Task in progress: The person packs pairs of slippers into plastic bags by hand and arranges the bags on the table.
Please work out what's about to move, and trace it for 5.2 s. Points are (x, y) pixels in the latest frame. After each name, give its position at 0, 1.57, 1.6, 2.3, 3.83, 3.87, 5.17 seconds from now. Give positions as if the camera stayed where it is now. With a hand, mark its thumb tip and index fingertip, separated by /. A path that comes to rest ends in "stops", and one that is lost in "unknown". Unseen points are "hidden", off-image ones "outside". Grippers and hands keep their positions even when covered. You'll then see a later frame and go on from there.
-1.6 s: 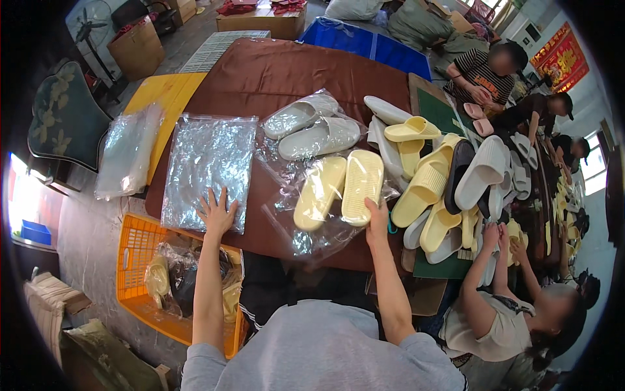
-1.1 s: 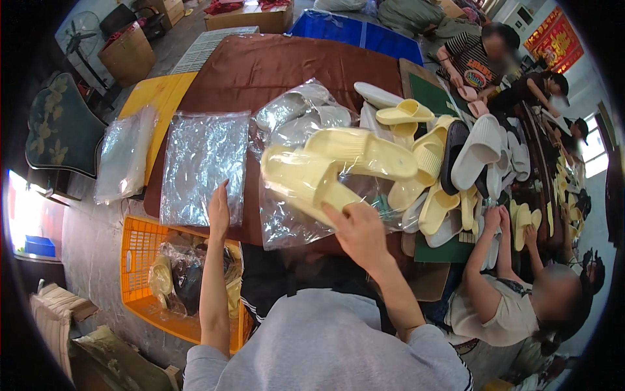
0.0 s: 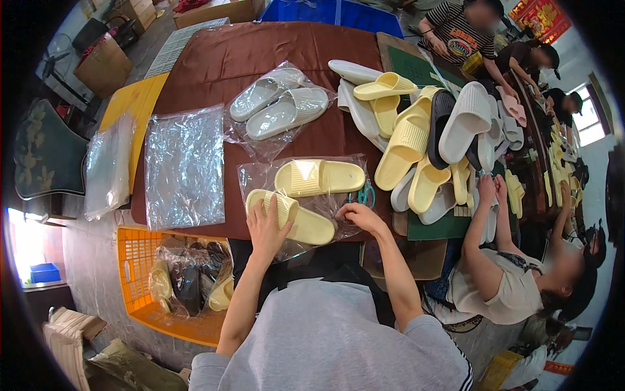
pair of yellow slippers: (305, 197) (298, 211) (299, 211) (299, 208) (310, 209) (312, 209) (326, 207)
clear plastic bag: (303, 203) (310, 206) (310, 206) (309, 207) (295, 215) (298, 215) (285, 208)
left hand: (289, 223)/(273, 195) (274, 222)/(264, 197) (274, 222)/(265, 197) (277, 220)/(267, 197) (251, 245)/(245, 230) (252, 245)/(247, 230) (246, 225)/(238, 194)
right hand: (344, 215)/(338, 216) (328, 224)/(341, 201) (326, 226)/(341, 204) (337, 228)/(327, 221) (349, 218)/(349, 200) (351, 219)/(350, 201) (363, 226)/(368, 215)

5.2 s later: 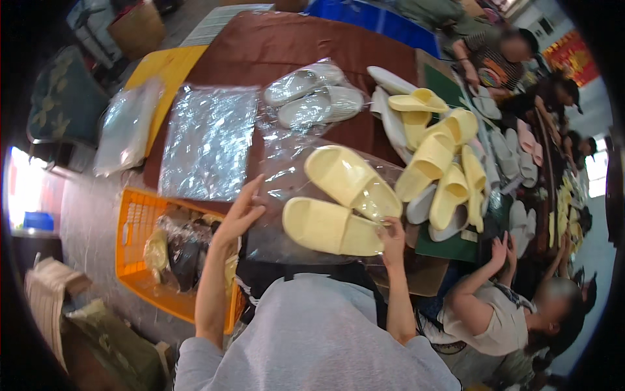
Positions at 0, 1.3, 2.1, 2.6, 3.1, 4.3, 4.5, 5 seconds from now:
pair of yellow slippers: (344, 205) (478, 177) stops
clear plastic bag: (308, 198) (190, 140) (197, 143) stops
pair of light grey slippers: (312, 97) (312, 97) (301, 109) (321, 164) (322, 164) (326, 183) (330, 184) (336, 189)
clear plastic bag: (309, 101) (309, 101) (298, 120) (326, 178) (323, 176) (323, 183) (325, 184) (319, 189)
left hand: (262, 209)/(260, 177) (178, 181)/(157, 184) (245, 180)/(241, 161) (282, 184)/(277, 164) (316, 225)/(320, 194) (279, 197)/(278, 183) (257, 176)/(250, 166) (243, 188)/(243, 189)
right hand: (374, 230)/(380, 221) (440, 182)/(453, 173) (317, 167)/(309, 167) (389, 211)/(391, 203) (352, 213)/(353, 197) (353, 215)/(363, 194) (355, 214)/(361, 199) (371, 216)/(372, 204)

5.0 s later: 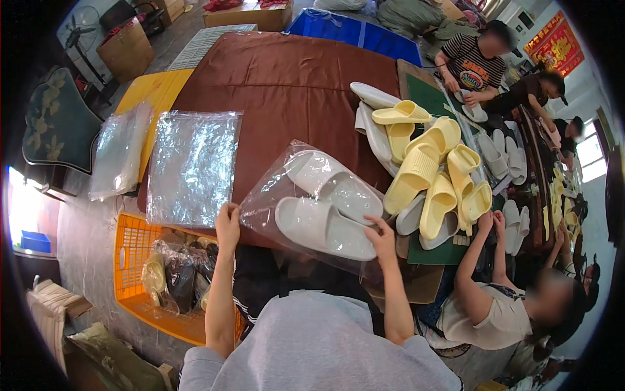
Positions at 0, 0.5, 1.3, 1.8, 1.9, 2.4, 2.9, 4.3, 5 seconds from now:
pair of light grey slippers: (328, 207) (324, 229) (465, 142) (457, 135) (457, 135) hidden hidden hidden hidden
clear plastic bag: (312, 207) (308, 227) (193, 147) (194, 166) (194, 169) (191, 172) (196, 171) stops
left hand: (238, 210)/(238, 210) (241, 209)/(241, 212) (174, 198)/(150, 189) (183, 206)/(158, 209) (186, 207)/(163, 209) (182, 217)/(159, 210) (184, 156)/(176, 143) (167, 210)/(156, 201) (210, 275)/(201, 275)
right hand: (364, 232)/(365, 219) (366, 241)/(363, 233) (474, 163)/(479, 157) (323, 205)/(319, 189) (288, 213)/(279, 198) (223, 210)/(212, 200) (223, 203)/(208, 197) (217, 228)/(203, 214) (221, 223)/(206, 214)

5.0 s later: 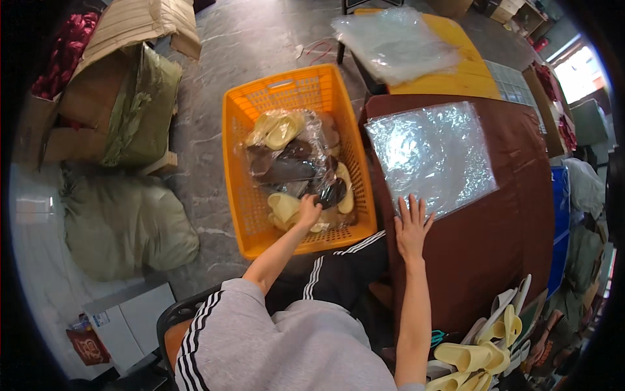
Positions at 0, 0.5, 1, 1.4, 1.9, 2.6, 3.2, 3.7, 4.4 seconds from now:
pair of yellow slippers: (275, 130) (279, 131) (284, 129) (372, 226) (449, 309) (436, 302) (429, 296) (420, 293) (423, 298)
clear plastic bag: (276, 134) (274, 138) (265, 115) (317, 147) (448, 298) (427, 297) (420, 296) (412, 289) (416, 293)
left hand: (320, 203)/(314, 190) (273, 161)/(268, 155) (227, 88)/(235, 87) (406, 281)/(470, 295) (453, 384)/(471, 383) (411, 306)/(438, 292) (413, 296)/(441, 280) (408, 290)/(431, 273) (413, 260)/(417, 248)
right hand: (397, 218)/(402, 199) (399, 222)/(403, 202) (391, 218)/(403, 201) (406, 272)/(430, 228) (425, 322)/(430, 303) (430, 354)/(436, 348) (430, 335)/(436, 326) (418, 319)/(439, 312) (409, 327)/(422, 322)

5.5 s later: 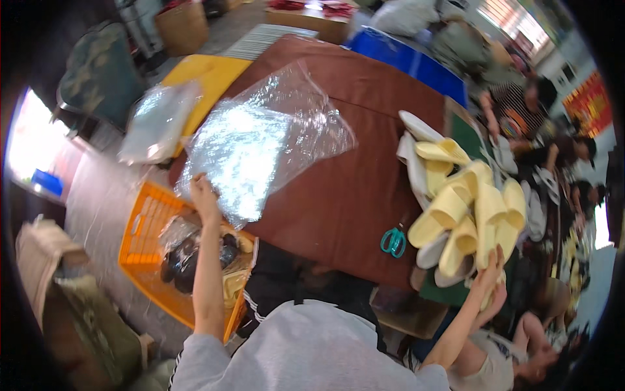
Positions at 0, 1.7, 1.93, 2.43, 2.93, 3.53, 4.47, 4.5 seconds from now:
stack of clear plastic bags: (234, 161) (234, 161) (234, 161) (234, 161) (232, 161) (242, 158) (150, 107) (151, 113)
clear plastic bag: (269, 137) (229, 158) (223, 161) (229, 158) (230, 160) (242, 157) (151, 108) (152, 115)
left hand: (202, 180)/(201, 176) (237, 186)/(214, 172) (235, 188)/(212, 175) (196, 182)/(187, 172) (199, 160)/(188, 150) (205, 164)/(195, 160) (140, 122)/(131, 114) (151, 127)/(139, 117)
right hand: (490, 250)/(497, 242) (286, 123)/(286, 114) (242, 168)/(233, 155) (250, 179)/(237, 165) (269, 162)/(277, 145) (271, 160)/(276, 154) (171, 109)/(176, 102) (171, 113)/(175, 107)

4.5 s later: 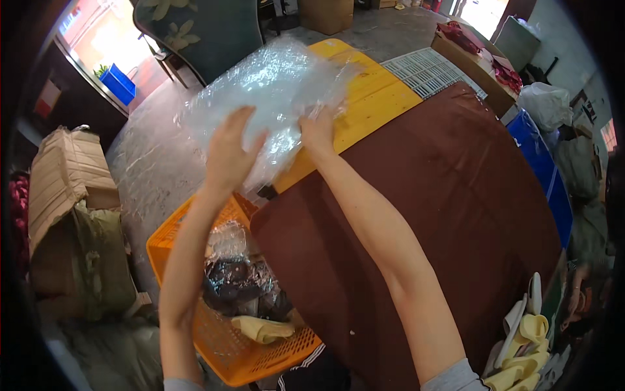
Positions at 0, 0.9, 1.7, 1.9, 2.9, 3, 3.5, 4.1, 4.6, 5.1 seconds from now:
stack of clear plastic bags: (269, 106) (259, 135) (258, 127) stops
bagged pair of black slippers: (229, 282) (229, 282) (229, 282) (229, 282) (208, 297) (203, 306) (413, 274) (493, 300) (489, 290) outside
bagged pair of white slippers: hidden hidden hidden hidden (209, 301) (202, 313) outside outside stops
bagged pair of dark slippers: hidden hidden hidden hidden (226, 327) (225, 344) outside outside outside hidden
left hand: (260, 134)/(244, 103) (285, 156)/(281, 130) (286, 309)/(281, 277) (286, 308)/(285, 281) (228, 325)/(231, 313) (220, 332)/(222, 322) (425, 388)/(432, 383) outside (398, 384)/(414, 372) (396, 377)/(415, 378)
right hand: (298, 116)/(309, 108) (331, 244)/(332, 217) (333, 243)/(331, 217) (333, 244)/(331, 217) (340, 261)/(343, 235) (349, 290)/(348, 268) (467, 370)/(461, 347) (473, 360)/(476, 349) (499, 311)/(498, 307) outside

